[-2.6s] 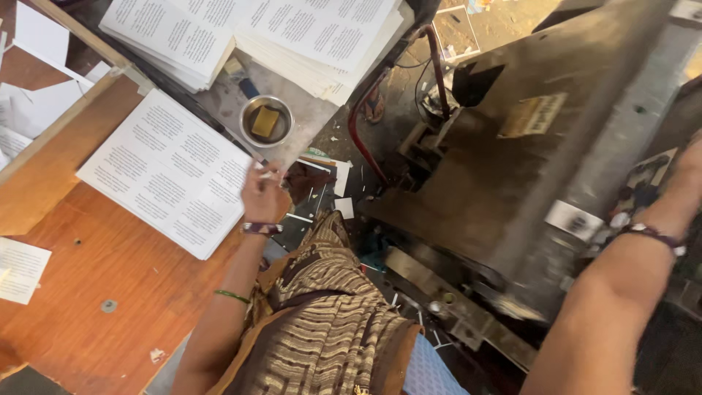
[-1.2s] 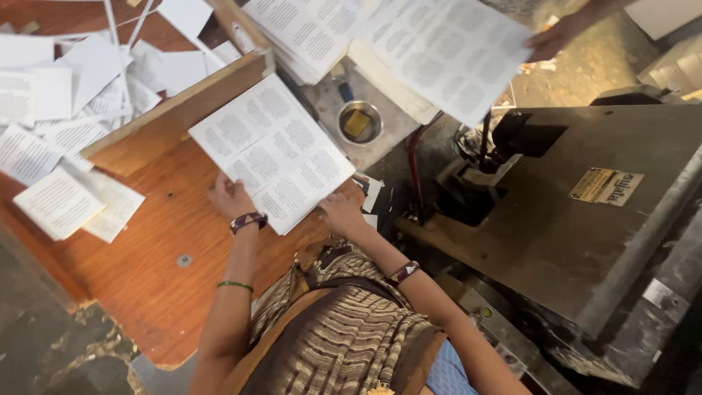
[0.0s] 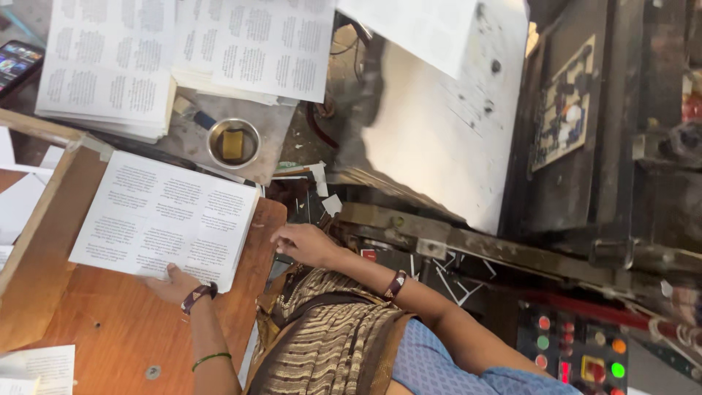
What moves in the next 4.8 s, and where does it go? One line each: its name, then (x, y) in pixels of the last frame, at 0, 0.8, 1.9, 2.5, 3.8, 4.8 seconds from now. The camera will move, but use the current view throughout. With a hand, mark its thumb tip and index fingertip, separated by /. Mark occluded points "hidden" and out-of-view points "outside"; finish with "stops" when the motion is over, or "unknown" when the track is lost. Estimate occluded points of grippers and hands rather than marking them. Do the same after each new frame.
printed paper sheet: hidden hidden hidden (274, 147) (161, 223) (161, 223)
printed paper sheet: hidden hidden (248, 30) (248, 30) hidden (228, 169)
left hand: (168, 263)/(129, 267) (165, 261)/(126, 268) (315, 172)/(307, 156) (233, 169)/(224, 156) (204, 216)/(174, 209) (203, 208)/(182, 201)
right hand: (280, 248)/(277, 240) (379, 386)/(376, 377) (550, 76)/(550, 74) (283, 218)/(277, 190) (545, 14)/(537, 22) (278, 234)/(267, 211)

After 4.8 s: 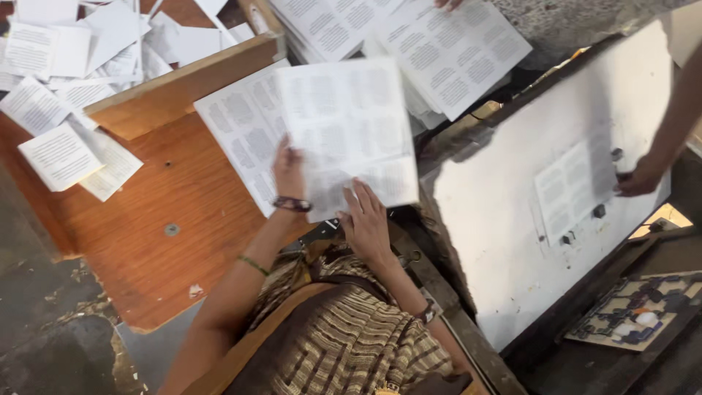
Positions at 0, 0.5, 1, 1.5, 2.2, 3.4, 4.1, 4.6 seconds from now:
printed paper sheet: (346, 136) (276, 138) (274, 137) (263, 138) stops
printed paper sheet: (576, 189) (576, 189) (576, 189) (576, 189) (576, 189) hidden (559, 200) (340, 122)
left hand: (301, 148)/(291, 131) (243, 153)/(229, 138) (248, 157)/(220, 139) (299, 161)/(283, 133) (370, 174)/(372, 155) (335, 183)/(337, 172) (369, 173)/(368, 165) (298, 123)/(291, 103)
right hand: (341, 212)/(348, 189) (317, 199)/(322, 192) (379, 196)/(378, 191) outside (479, 193)/(494, 187) outside/(679, 245) (519, 209)/(543, 205) (325, 196)/(335, 169)

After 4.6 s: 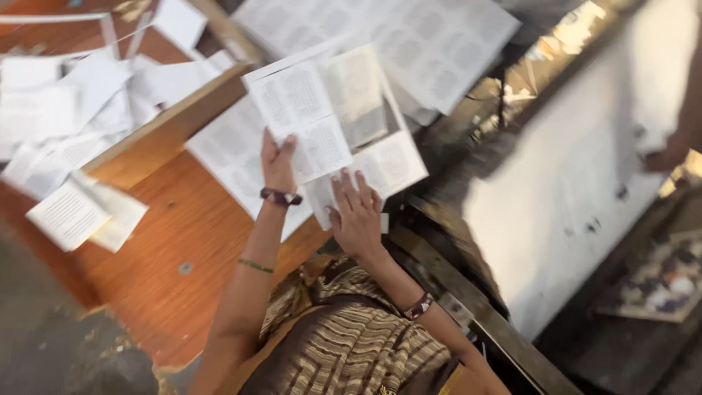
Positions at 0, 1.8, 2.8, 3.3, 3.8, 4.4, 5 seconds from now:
printed paper sheet: hidden (485, 190) (273, 165) (277, 160) (261, 160) (261, 160) hidden
printed paper sheet: (444, 44) (444, 44) hidden hidden hidden (386, 144) (280, 155)
printed paper cutout: hidden (273, 132) (316, 117) outside (147, 95) stops
left hand: (293, 140)/(283, 122) (385, 146)/(376, 128) (245, 181)/(231, 167) (247, 174)/(240, 166) (240, 182)/(215, 171) (343, 142)/(335, 123) (229, 174)/(201, 166)
right hand: (332, 209)/(337, 181) (514, 170)/(534, 158) (316, 108)/(316, 93) outside (640, 174)/(655, 170) (373, 203)/(388, 174) (329, 221)/(334, 218)

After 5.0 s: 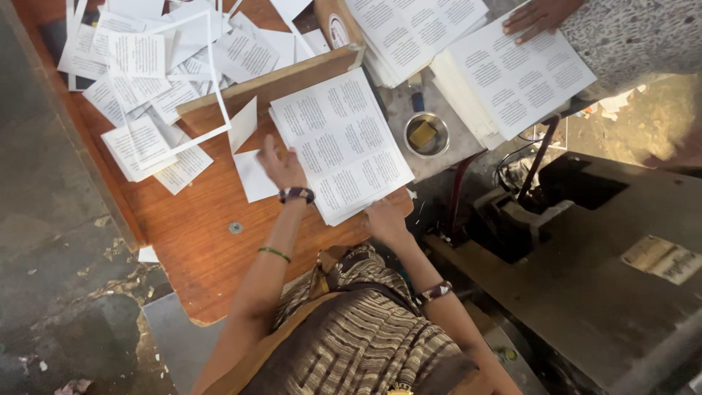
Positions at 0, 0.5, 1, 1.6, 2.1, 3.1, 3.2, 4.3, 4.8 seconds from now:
printed paper sheet: hidden hidden hidden (462, 160) (337, 142) (313, 142) (313, 142) hidden hidden
printed paper sheet: (521, 68) (521, 68) (521, 68) (521, 68) hidden hidden hidden (334, 141) (331, 142)
blank cream paper card: (244, 124) (213, 109) hidden hidden hidden hidden hidden hidden hidden
blank white paper card: (257, 176) (225, 167) hidden hidden hidden hidden hidden hidden hidden
left hand: (290, 150)/(267, 134) (171, 107)/(167, 101) (179, 69)/(176, 63) (421, 154)/(417, 138) (303, 151)/(294, 137) (134, 163)/(125, 154) (222, 161)/(219, 150) (299, 157)/(283, 144) (294, 153)/(270, 135)
right hand: (366, 218)/(371, 217) (523, 215)/(518, 204) (668, 265)/(678, 265) (425, 212)/(442, 191) (363, 214)/(367, 204) (692, 299)/(698, 301) (656, 281)/(663, 283) (395, 188)/(405, 157) (431, 189)/(432, 179)

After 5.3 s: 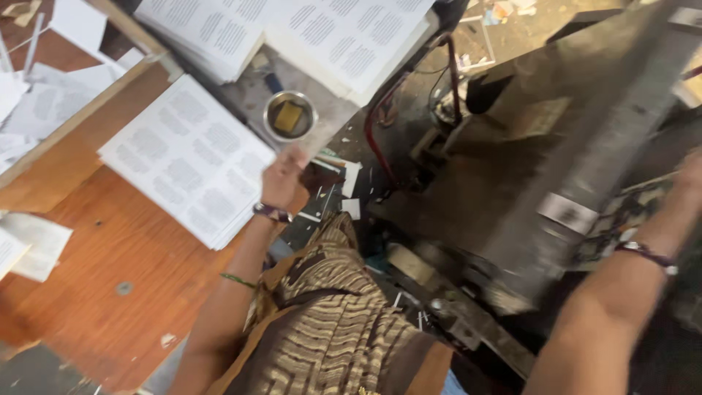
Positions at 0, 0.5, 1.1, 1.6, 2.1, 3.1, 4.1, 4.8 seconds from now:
printed paper sheet: hidden (435, 112) (211, 149) (217, 153) (198, 156) hidden hidden hidden
printed paper sheet: (346, 33) (346, 33) hidden hidden hidden (200, 148) (197, 158) (197, 158)
printed paper sheet: hidden (352, 16) (352, 16) (352, 16) (352, 16) (352, 16) hidden (445, 154)
left hand: (298, 164)/(295, 150) (349, 150)/(342, 128) (184, 166)/(168, 153) (187, 180)/(164, 170) (220, 175)/(189, 160) (182, 170)/(162, 156) (239, 169)/(227, 153) (350, 159)/(347, 142)

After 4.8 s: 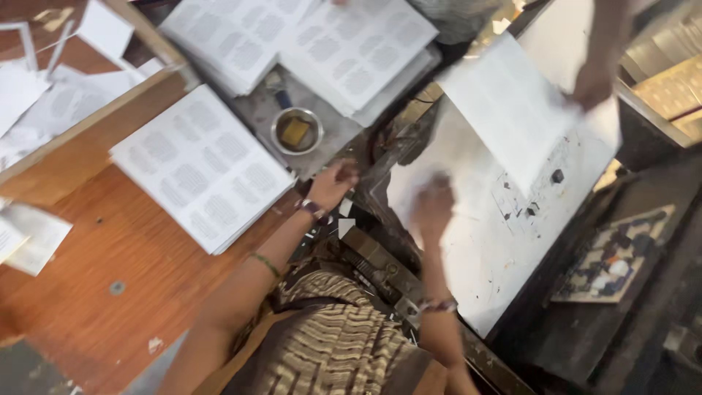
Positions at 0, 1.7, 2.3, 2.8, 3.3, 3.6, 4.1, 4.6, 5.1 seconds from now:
printed paper sheet: (444, 176) (202, 168) (202, 168) hidden hidden hidden hidden hidden hidden
printed paper sheet: (510, 110) hidden (388, 140) (202, 168) (210, 165) (198, 167) (198, 167) (198, 167) hidden
printed paper sheet: (360, 49) (360, 49) (360, 49) hidden hidden hidden hidden (337, 139) (221, 163)
left hand: (352, 177)/(350, 160) (197, 191)/(174, 175) (338, 163)/(325, 143) (187, 186)/(173, 174) (183, 186)/(149, 176) (193, 180)/(162, 165) (332, 195)/(336, 183) (305, 157)/(299, 138) (190, 184)/(174, 171)
right hand: (423, 188)/(435, 173) (698, 206)/(674, 207) (363, 207)/(371, 183) (277, 178)/(281, 151) (313, 183)/(315, 173) (524, 178)/(504, 181) (597, 214)/(606, 211) (319, 217)/(331, 188) (271, 220)/(279, 217)

